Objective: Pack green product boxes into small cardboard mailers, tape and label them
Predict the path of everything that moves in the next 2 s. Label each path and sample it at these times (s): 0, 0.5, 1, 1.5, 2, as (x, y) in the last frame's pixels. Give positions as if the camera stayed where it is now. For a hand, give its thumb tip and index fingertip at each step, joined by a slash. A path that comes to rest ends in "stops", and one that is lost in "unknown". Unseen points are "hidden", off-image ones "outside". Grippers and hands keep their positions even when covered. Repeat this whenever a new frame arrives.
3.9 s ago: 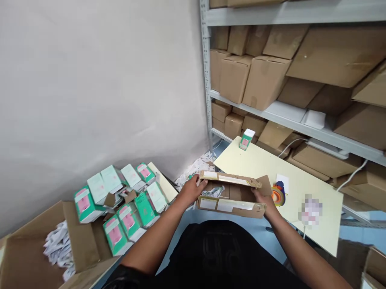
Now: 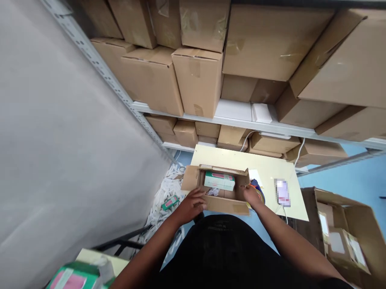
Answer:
small open cardboard mailer: (221, 188) (215, 200) outside outside outside
green and white product box: (220, 181) (208, 194) (179, 270) outside outside
left hand: (204, 209)/(207, 204) (199, 233)/(194, 226) outside outside outside
right hand: (241, 186)/(242, 192) (235, 192)/(238, 196) unknown

